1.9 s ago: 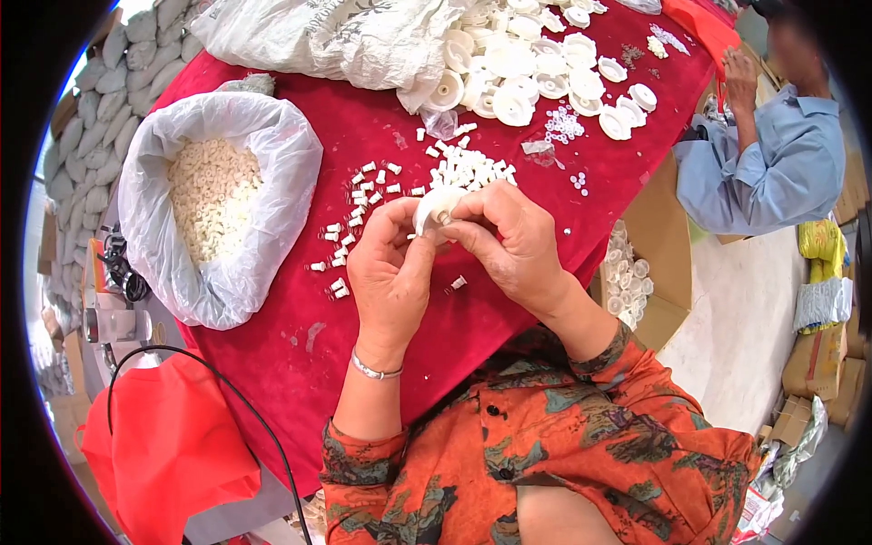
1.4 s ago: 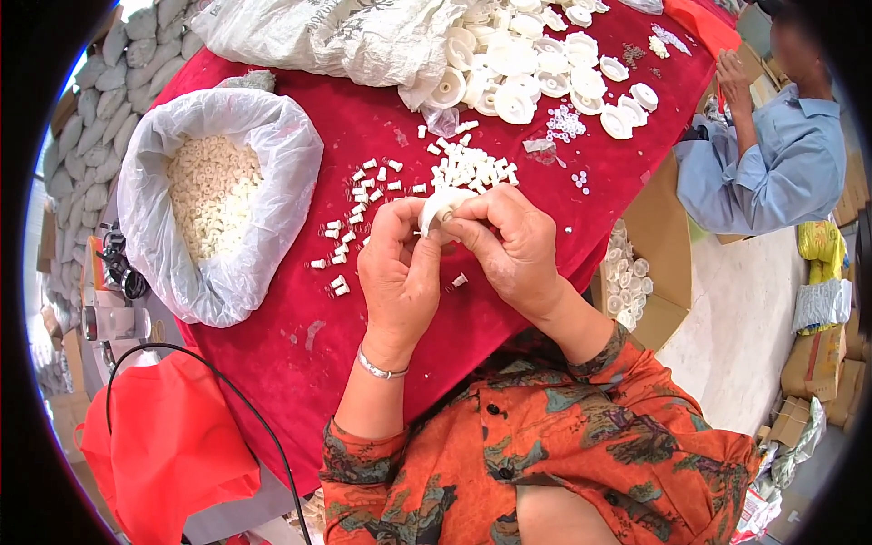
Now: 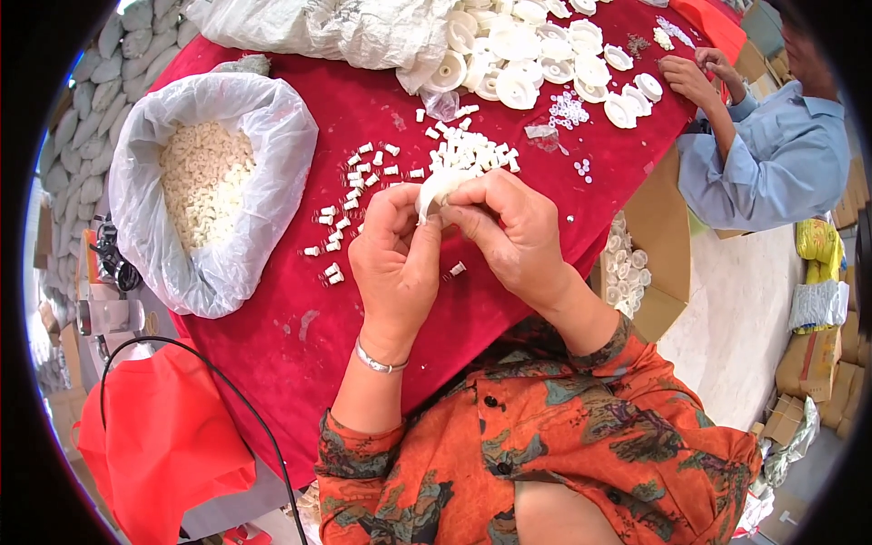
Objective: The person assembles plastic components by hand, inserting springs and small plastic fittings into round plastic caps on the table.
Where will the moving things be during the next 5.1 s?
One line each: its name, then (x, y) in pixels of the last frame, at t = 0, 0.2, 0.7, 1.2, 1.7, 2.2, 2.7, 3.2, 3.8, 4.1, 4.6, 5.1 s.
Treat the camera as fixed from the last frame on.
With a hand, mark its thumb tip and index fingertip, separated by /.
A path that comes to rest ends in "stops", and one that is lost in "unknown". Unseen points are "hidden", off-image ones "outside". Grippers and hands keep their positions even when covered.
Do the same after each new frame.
round white plastic cap: (439, 191) (439, 192) (447, 198) (453, 206) (454, 208) (447, 202) (445, 197) (442, 197) (459, 205) (458, 232) (443, 217) (467, 211)
left hand: (434, 211)/(428, 194) (433, 212)/(427, 194) (437, 215)/(433, 196) (435, 221)/(435, 205) (438, 221)/(437, 194) (429, 221)/(424, 193) (433, 222)/(428, 193) (434, 223)/(430, 198) (445, 222)/(448, 207) (427, 214)/(450, 203) (420, 227)/(414, 194) (457, 222)/(444, 165)
right hand: (454, 213)/(456, 203) (450, 213)/(457, 201) (456, 215)/(473, 179) (457, 224)/(474, 195) (461, 221)/(472, 186) (460, 224)/(491, 184) (456, 219)/(460, 206) (456, 214)/(460, 196) (463, 215)/(467, 191) (475, 238)/(475, 221) (489, 231)/(466, 203) (486, 196)/(459, 163)

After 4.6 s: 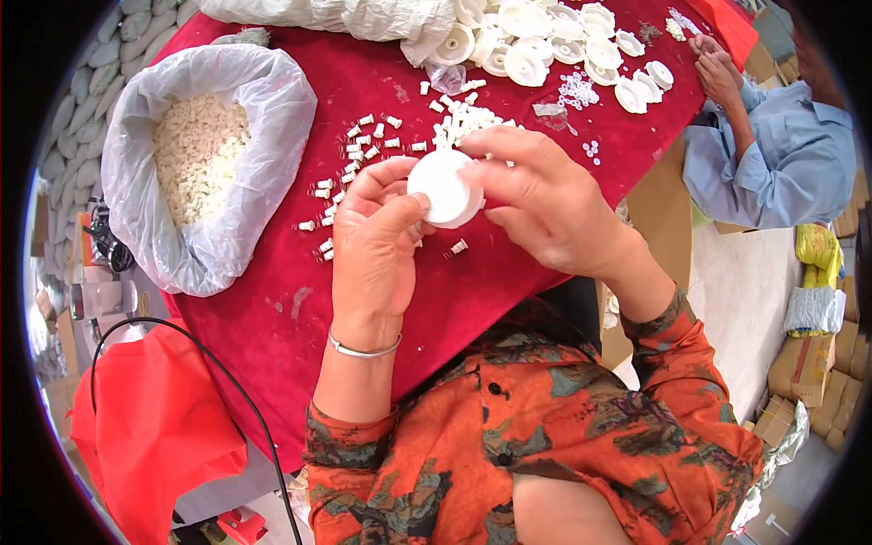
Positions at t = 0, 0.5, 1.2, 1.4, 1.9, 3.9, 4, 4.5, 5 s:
round white plastic cap: (444, 188) (470, 182) (448, 193) (451, 191) (450, 190) hidden hidden hidden hidden
round white plastic cap: (526, 67) (526, 67) (526, 67) (526, 67) (526, 67) (526, 67) (526, 67) (459, 124) (422, 164)
small white plug with spring: (458, 248) (458, 248) (458, 248) (458, 248) (458, 248) (494, 165) stops
small translucent washer: hidden hidden hidden (506, 180) (462, 198) hidden hidden hidden hidden
left hand: (419, 198)/(414, 164) (459, 194)/(447, 134) (433, 202)/(426, 157) (438, 201)/(428, 155) (449, 202)/(438, 160) (421, 163)/(430, 151) (421, 168)/(429, 158) (423, 162)/(420, 141) (404, 169)/(406, 132)
right hand: (493, 205)/(470, 173) (492, 167)/(463, 132) (526, 167)/(528, 160) (520, 176)/(525, 173) (474, 208)/(478, 195) (489, 168)/(502, 163) (490, 166)/(504, 160) (490, 150)/(491, 144) (509, 169)/(507, 159)

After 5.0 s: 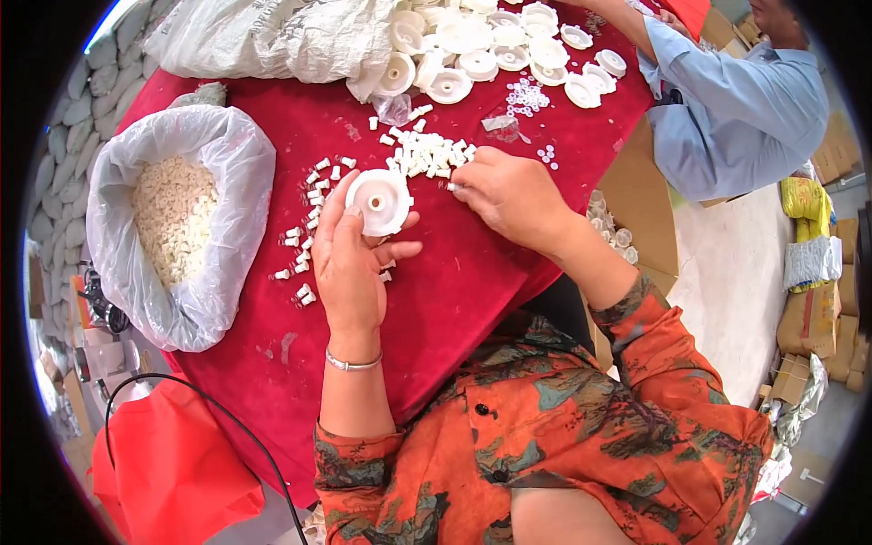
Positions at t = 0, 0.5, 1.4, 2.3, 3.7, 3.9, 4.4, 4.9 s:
round white plastic cap: (377, 203) (409, 200) (416, 207) (433, 218) (438, 219) (432, 219) (420, 215) (419, 214)
small white plug with spring: (452, 187) (420, 208) (419, 217) hidden hidden (434, 224) stops
left hand: (362, 211)/(361, 173) (400, 217)/(394, 174) (412, 232)/(412, 188) (415, 239)/(429, 190) (425, 238)/(427, 194) (426, 236)/(423, 195) (413, 235)/(405, 186) (419, 226)/(410, 186)
right hand: (466, 192)/(463, 182) (433, 219)/(443, 212) (431, 228)/(445, 202) (435, 232)/(446, 207) (437, 230)/(437, 213) (443, 228)/(452, 198) (446, 232)/(448, 220) (437, 234)/(446, 214)

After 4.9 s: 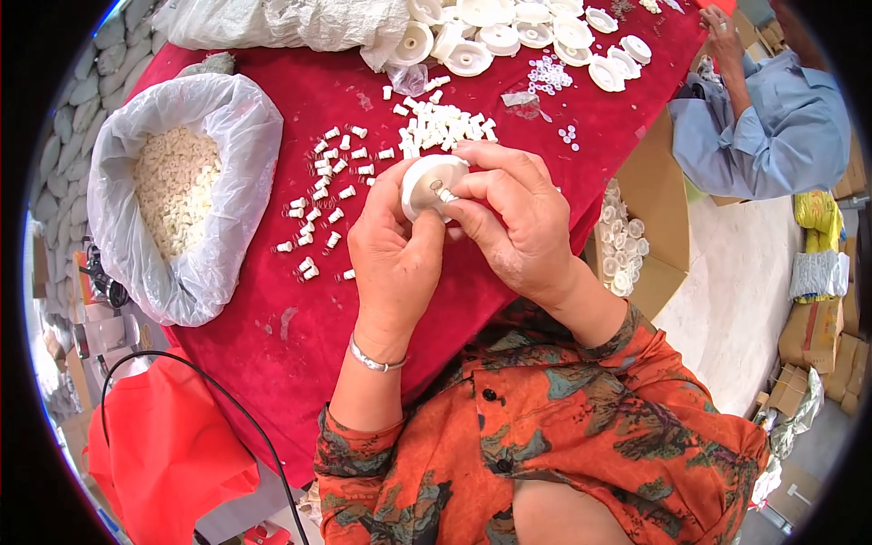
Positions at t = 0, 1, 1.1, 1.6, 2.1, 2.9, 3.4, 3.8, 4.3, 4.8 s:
round white plastic cap: (433, 187) (436, 185) (437, 183) (441, 190) (453, 211) (437, 200) (439, 198) (433, 193) (424, 191) (421, 186)
small translucent washer: hidden hidden hidden hidden hidden hidden hidden (472, 183) (433, 202) (430, 201)
left hand: (432, 200)/(425, 157) (434, 204)/(433, 163) (434, 204)/(434, 163) (432, 213)/(437, 176) (419, 191)/(458, 188) (423, 213)/(411, 167) (432, 209)/(416, 161) (425, 204)/(408, 160) stops
right hand: (452, 209)/(462, 189) (447, 209)/(455, 192) (446, 205)/(455, 190) (449, 205)/(464, 180) (463, 216)/(468, 194) (548, 115)/(546, 101) (540, 89)/(539, 88) (492, 174)/(486, 167) (455, 205)/(450, 199) (450, 208)/(451, 195)

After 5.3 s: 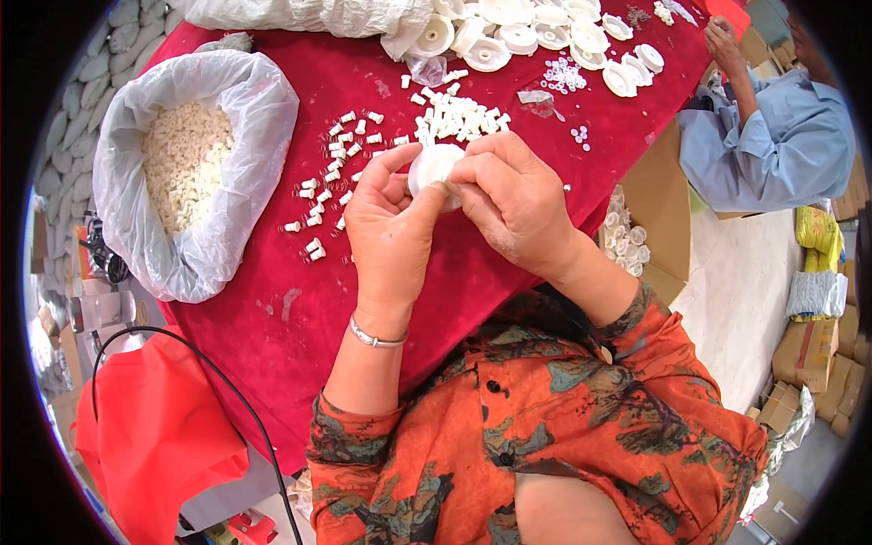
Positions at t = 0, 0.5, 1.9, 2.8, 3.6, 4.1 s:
round white plastic cap: (486, 53) (486, 53) (446, 173) hidden (458, 190) (456, 186)
small white plug with spring: hidden hidden hidden (403, 195) (477, 195) (460, 191)
left hand: (440, 183)/(422, 147) (438, 191)/(430, 149) (338, 182)/(344, 163) (329, 184)/(333, 166) (437, 200)/(432, 199) (435, 199)/(428, 202)
right hand: (459, 191)/(465, 178) (472, 182)/(471, 165) (474, 193)/(477, 181) (414, 191)/(418, 181) (490, 200)/(489, 195) (477, 199)/(484, 193)

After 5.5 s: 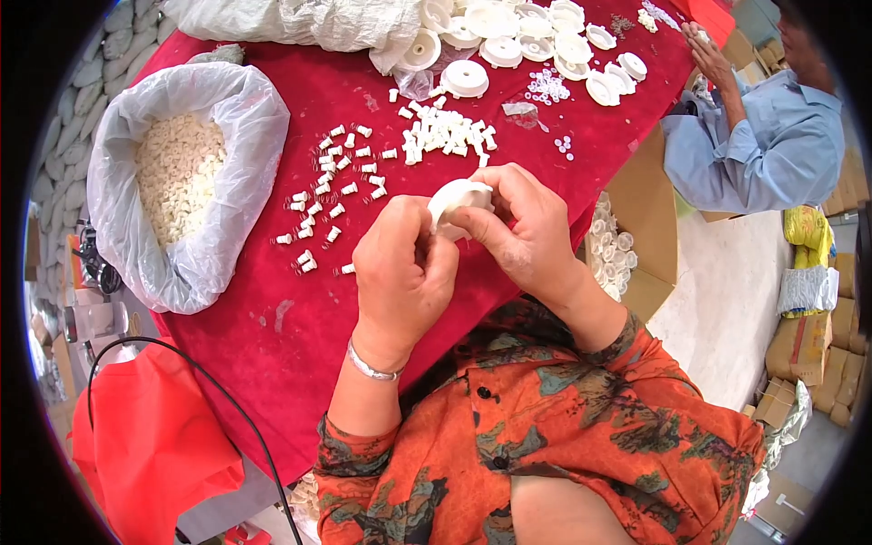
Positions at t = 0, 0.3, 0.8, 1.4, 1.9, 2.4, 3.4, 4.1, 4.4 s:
round white plastic cap: (458, 204) (466, 205) (471, 249) (449, 221) (444, 215) (442, 212) (426, 207) (422, 205) (435, 216)
left hand: (439, 227)/(426, 231) (432, 226)/(438, 222) (446, 232)/(466, 216) (436, 230)/(427, 195) (427, 224)/(419, 188) (422, 220)/(414, 188) (418, 214)/(410, 184) (425, 214)/(417, 182) (431, 222)/(428, 188)
right hand: (456, 217)/(475, 193) (465, 214)/(491, 192) (485, 245)/(495, 235) (483, 235)/(477, 213) (532, 93)/(529, 88) (540, 91)/(536, 91) (448, 221)/(452, 211) (452, 217)/(456, 207) (463, 209)/(462, 187)

